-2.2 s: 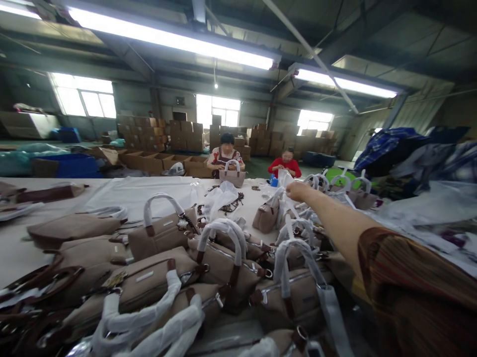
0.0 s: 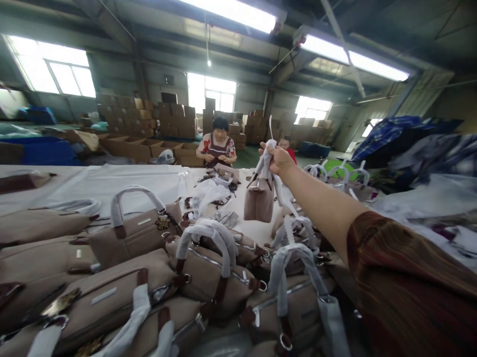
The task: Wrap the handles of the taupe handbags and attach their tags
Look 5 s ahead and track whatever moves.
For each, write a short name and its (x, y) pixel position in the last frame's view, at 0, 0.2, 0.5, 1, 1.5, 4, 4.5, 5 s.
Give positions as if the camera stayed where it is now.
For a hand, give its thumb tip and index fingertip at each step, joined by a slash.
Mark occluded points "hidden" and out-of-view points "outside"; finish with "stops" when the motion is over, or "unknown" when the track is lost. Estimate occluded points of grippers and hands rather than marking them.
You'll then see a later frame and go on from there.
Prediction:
taupe handbag with wrapped handles and hanging white sleeve: (259, 201) (251, 194) (241, 230) hidden hidden hidden hidden hidden
right hand: (265, 146)/(267, 144) (271, 112)/(270, 111) (315, 44)/(285, 82) unknown

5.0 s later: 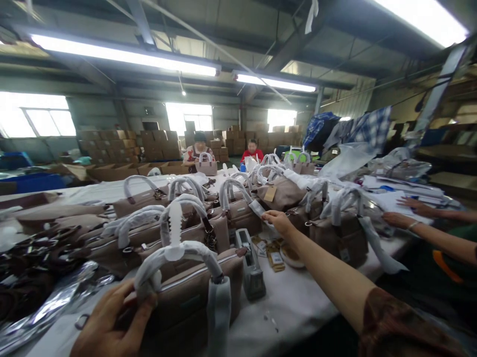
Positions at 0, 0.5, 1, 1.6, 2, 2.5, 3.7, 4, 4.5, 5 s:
taupe handbag with wrapped handles and hanging white sleeve: (190, 295) (165, 350) outside outside (161, 348) stops
left hand: (148, 298)/(141, 282) (141, 311)/(149, 298) (145, 309)/(159, 296) (115, 353)/outside outside outside outside/(148, 356) (133, 355)/(130, 326) (139, 346)/(151, 344) (142, 342)/outside
right hand: (261, 215)/(262, 218) (202, 321)/(207, 334) (164, 316)/(163, 331) (161, 334)/(153, 343) (150, 340)/(141, 343) outside/(149, 351) (148, 335)/(157, 337) (148, 330)/(157, 335) stops

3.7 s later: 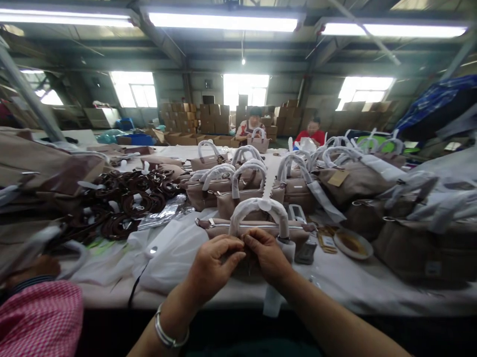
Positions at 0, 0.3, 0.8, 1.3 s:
left hand: (242, 251)/(245, 248) (235, 244)/(234, 227) (238, 241)/(242, 245) (239, 240)/(241, 250)

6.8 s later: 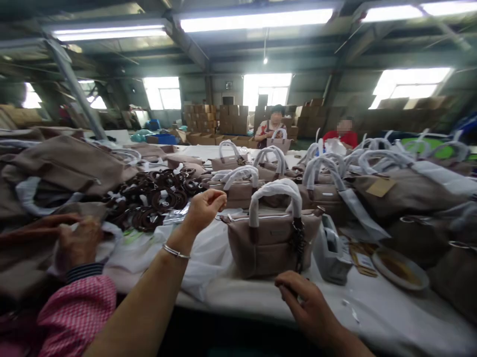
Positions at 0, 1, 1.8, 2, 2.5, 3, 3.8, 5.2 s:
white plastic handle tie: hidden hidden (197, 208) (237, 241) (274, 273) stops
right hand: (282, 287)/(276, 289) (273, 302)/(263, 300) (277, 297)/(270, 298) (275, 277)/(267, 262) (273, 259)/(271, 276) (273, 255)/(272, 272) stops

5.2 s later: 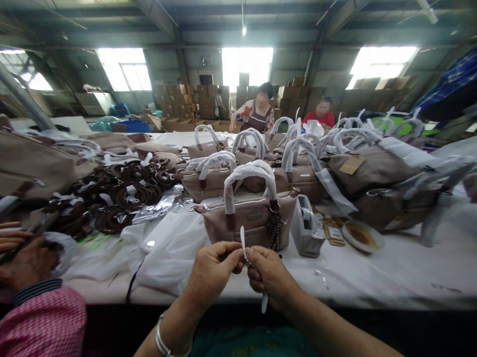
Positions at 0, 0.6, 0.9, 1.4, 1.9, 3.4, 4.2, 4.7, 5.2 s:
taupe handbag with wrapped handles and dark tassel: (249, 223) (249, 223) (249, 223) (249, 223) (249, 223) (244, 239) (242, 241) (245, 241) (247, 241)
white plastic handle tie: (249, 264) (242, 252) (238, 258) (243, 263) (251, 255) (258, 204) (256, 198) (242, 176) (249, 182)
left hand: (244, 251)/(244, 249) (241, 254)/(240, 257) (240, 257)/(238, 260) (194, 240)/(196, 244) (200, 207)/(199, 212) (229, 191)/(226, 197) (249, 173)/(252, 169) (245, 171)/(244, 182) (246, 172)/(245, 180)
right hand: (245, 247)/(248, 262) (242, 253)/(245, 261) (239, 264)/(237, 266) (243, 268)/(244, 280) (255, 258)/(258, 269) (255, 195)/(260, 180) (251, 196)/(253, 195) unknown

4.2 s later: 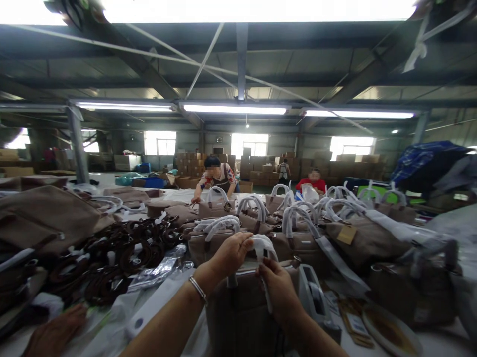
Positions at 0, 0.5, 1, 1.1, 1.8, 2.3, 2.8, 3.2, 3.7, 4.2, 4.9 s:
taupe handbag with wrapped handles and dark tassel: (250, 317) (252, 317) (254, 318) (254, 318) (254, 316) (254, 316) (254, 316) (256, 324) (260, 319) (245, 309) (251, 311)
white plastic handle tie: (262, 266) (249, 242) (255, 248) (256, 248) (253, 242) (254, 244) (254, 245) (259, 230) (255, 228) stops
left hand: (255, 241)/(257, 236) (252, 239)/(251, 248) (253, 240)/(252, 246) (253, 241)/(253, 246) (253, 243)/(255, 244) (255, 246)/(258, 246) (256, 248)/(259, 252) (263, 251)/(261, 239) (251, 263)/(252, 248) (288, 310)/(285, 299) (302, 308)/(298, 314)

